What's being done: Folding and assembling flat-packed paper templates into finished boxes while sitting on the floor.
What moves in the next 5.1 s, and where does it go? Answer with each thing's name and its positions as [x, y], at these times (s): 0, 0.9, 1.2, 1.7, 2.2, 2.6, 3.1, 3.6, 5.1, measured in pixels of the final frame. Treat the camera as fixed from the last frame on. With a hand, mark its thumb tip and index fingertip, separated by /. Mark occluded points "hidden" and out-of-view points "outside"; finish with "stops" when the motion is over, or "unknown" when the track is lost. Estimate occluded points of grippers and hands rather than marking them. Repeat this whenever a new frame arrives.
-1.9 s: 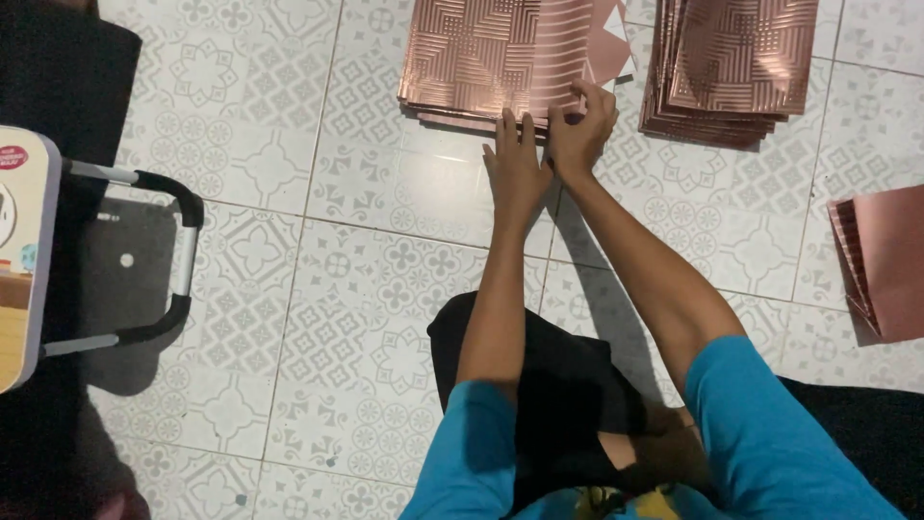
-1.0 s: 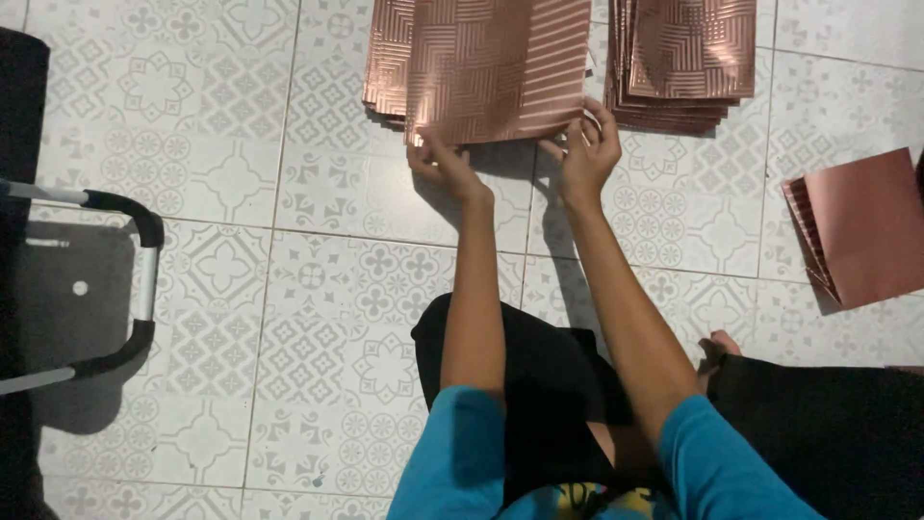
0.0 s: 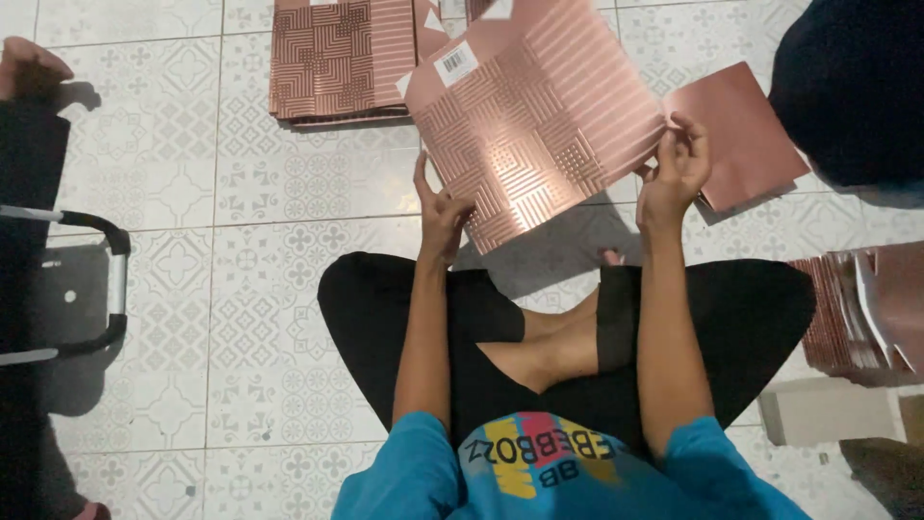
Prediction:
rose-gold patterned paper box template: [531, 118] [590, 159] [573, 173] [559, 241] [572, 177] [535, 180] [531, 176] [531, 171] [530, 179]
left hand: [473, 201]/[423, 156] [468, 185]/[440, 183] [485, 202]/[439, 167] [474, 209]/[467, 176] [505, 223]/[495, 201] [476, 202]/[449, 174] [469, 201]/[441, 177] [471, 200]/[443, 179] [471, 214]/[453, 196]
right hand: [675, 133]/[680, 120] [633, 177]/[632, 162] [630, 194]/[624, 175] [641, 187]/[642, 161] [663, 179]/[663, 170] [611, 199]/[633, 178] [605, 193]/[622, 171] [615, 190]/[622, 174] [612, 186]/[617, 173]

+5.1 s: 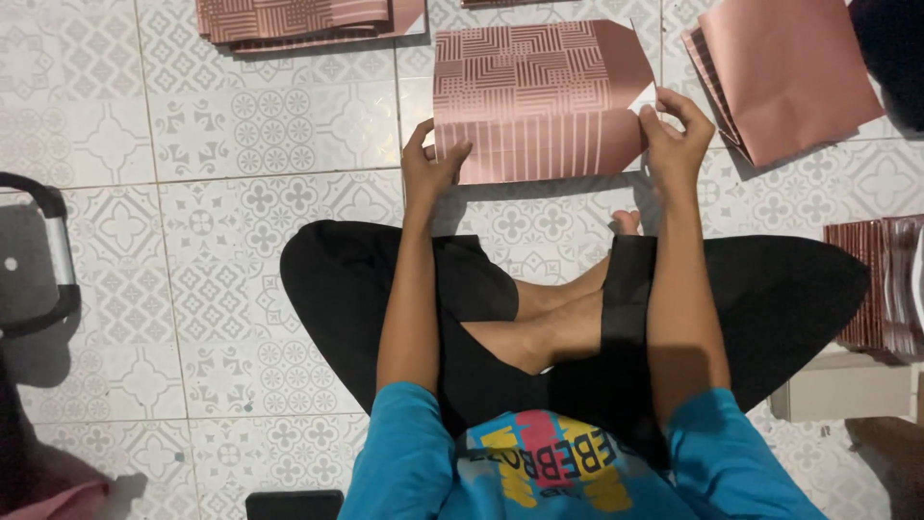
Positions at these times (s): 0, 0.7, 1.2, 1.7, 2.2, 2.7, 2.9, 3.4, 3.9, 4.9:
rose-gold patterned paper box template: [541, 101] [558, 97] [564, 67] [546, 80] [541, 91] [543, 87] [541, 87] [544, 87] [550, 81] [544, 93]
left hand: [466, 147]/[444, 123] [471, 146]/[450, 101] [476, 127]/[460, 136] [477, 126]/[465, 125] [477, 127]/[439, 111] [524, 154]/[529, 136] [514, 159]/[528, 136] [526, 148]/[535, 128] [526, 148]/[535, 140] [531, 183]/[535, 153]
right hand: [646, 112]/[654, 93] [646, 126]/[652, 86] [638, 114]/[643, 111] [624, 101]/[664, 85] [538, 156]/[533, 139] [540, 156]/[544, 134] [542, 151]/[540, 131] [548, 137]/[539, 133] [552, 142]/[539, 132] [574, 193]/[552, 157]

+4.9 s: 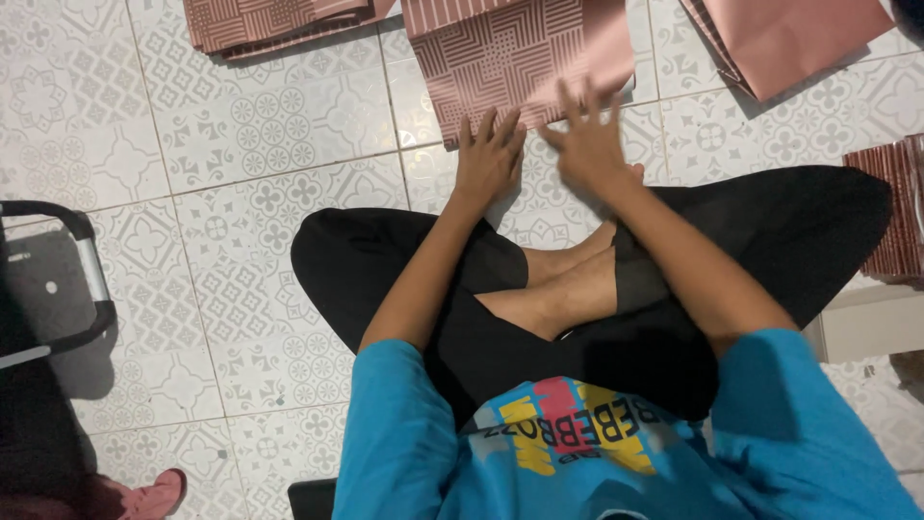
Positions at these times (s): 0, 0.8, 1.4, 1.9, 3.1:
rose-gold patterned paper box template: [523, 61] [518, 62] [526, 72] [530, 66] [514, 97]
left hand: [521, 153]/[521, 123] [527, 158]/[520, 127] [484, 173]/[476, 151] [455, 174]/[436, 170] [509, 184]/[497, 169]
right hand: [565, 157]/[539, 124] [571, 117]/[564, 108] [537, 130]/[513, 102] [542, 128]/[515, 98] [518, 21]/[515, 5]

